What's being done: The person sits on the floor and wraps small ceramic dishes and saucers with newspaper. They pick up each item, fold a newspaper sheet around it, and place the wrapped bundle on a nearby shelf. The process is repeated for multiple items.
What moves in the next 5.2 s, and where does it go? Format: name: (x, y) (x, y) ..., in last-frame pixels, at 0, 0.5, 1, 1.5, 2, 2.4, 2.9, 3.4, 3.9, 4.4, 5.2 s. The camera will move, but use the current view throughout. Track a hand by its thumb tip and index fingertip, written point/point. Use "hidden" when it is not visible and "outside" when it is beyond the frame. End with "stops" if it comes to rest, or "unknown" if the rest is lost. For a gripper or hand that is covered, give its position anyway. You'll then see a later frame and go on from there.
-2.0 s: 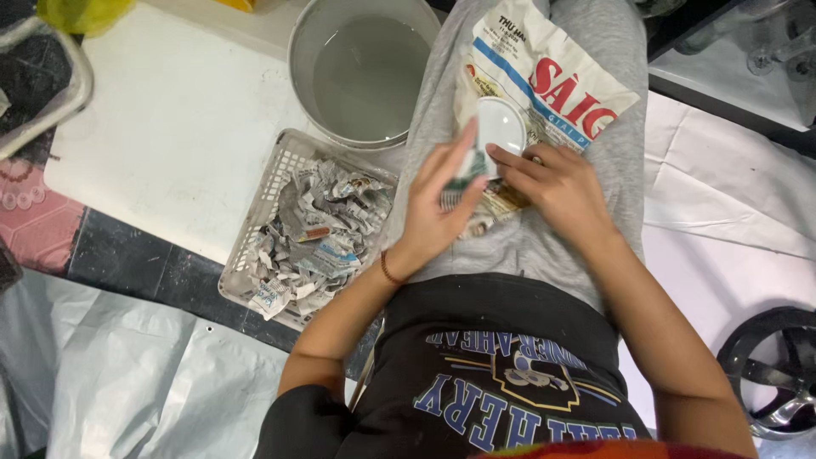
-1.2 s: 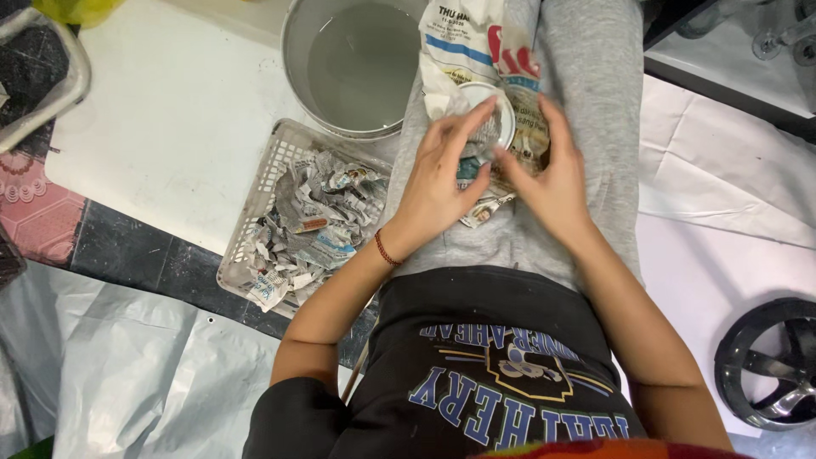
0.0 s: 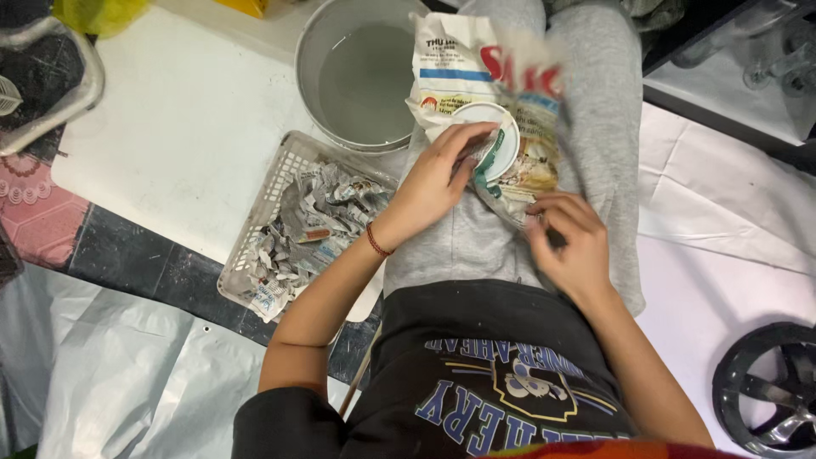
newspaper sheet with red masthead: (491, 105) (481, 108) (476, 111) (447, 111) (460, 131) (455, 137) (460, 135) (474, 133) (491, 161) (474, 170) (472, 145)
left hand: (474, 162)/(493, 124) (481, 170)/(493, 128) (496, 178)/(486, 122) (486, 176)/(476, 131) (469, 191)/(461, 141) (404, 121)/(412, 110) (419, 112)/(392, 74) (440, 135)/(449, 105) (471, 165)/(475, 116) (462, 168)/(492, 144) (459, 160)/(432, 112)
right hand: (524, 221)/(541, 224) (498, 210)/(509, 213) (540, 148)/(594, 112) (501, 122)/(491, 101) (466, 203)/(457, 159) (454, 203)/(449, 158) (453, 194)/(449, 154) (445, 181)/(446, 147) (549, 211)/(508, 176) (497, 206)/(477, 183) (492, 154)/(510, 105)

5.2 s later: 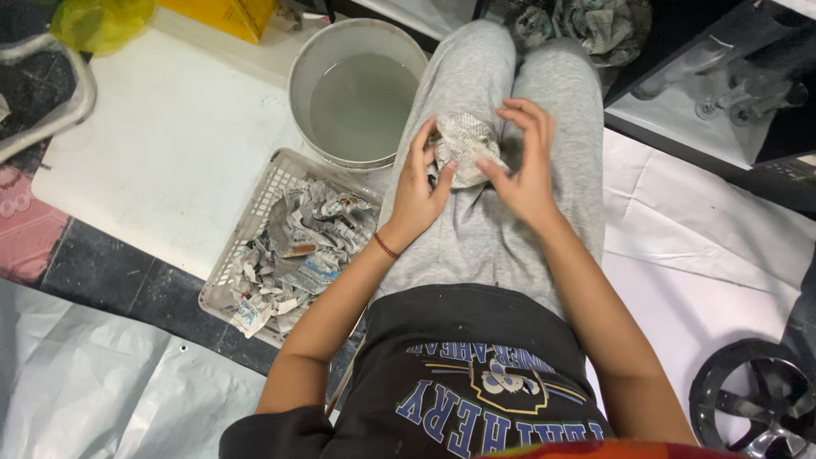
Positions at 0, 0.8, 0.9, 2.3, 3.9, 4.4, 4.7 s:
newspaper sheet with red masthead: (464, 150) (530, 86) (561, 57) (552, 21) hidden hidden hidden
left hand: (452, 165)/(429, 119) (520, 80)/(524, 32) (531, 40)/outside (531, 24)/outside unknown
right hand: (482, 159)/(500, 115) (534, 95)/(550, 90) (561, 63)/(577, 64) outside unknown

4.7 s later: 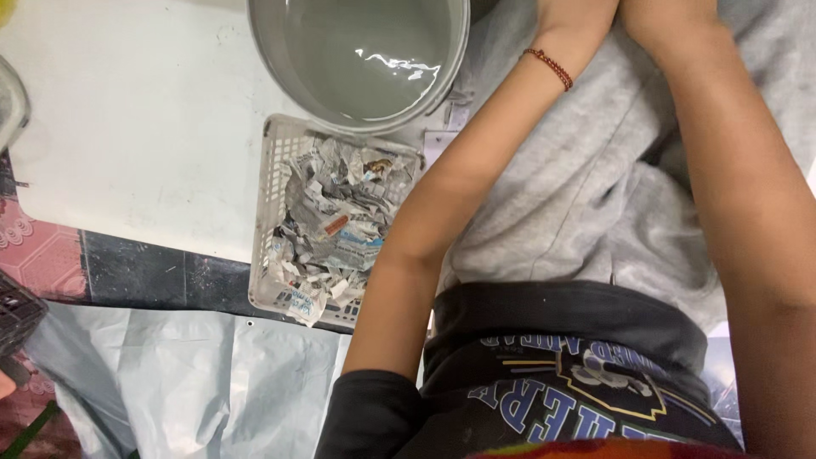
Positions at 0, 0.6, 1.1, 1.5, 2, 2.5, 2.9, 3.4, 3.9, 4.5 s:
crumpled newspaper bundle with orange and blue print: (347, 232) (347, 232) (347, 232) (347, 232) (347, 232) (347, 232) (347, 232) (317, 266) (315, 239) (308, 288)

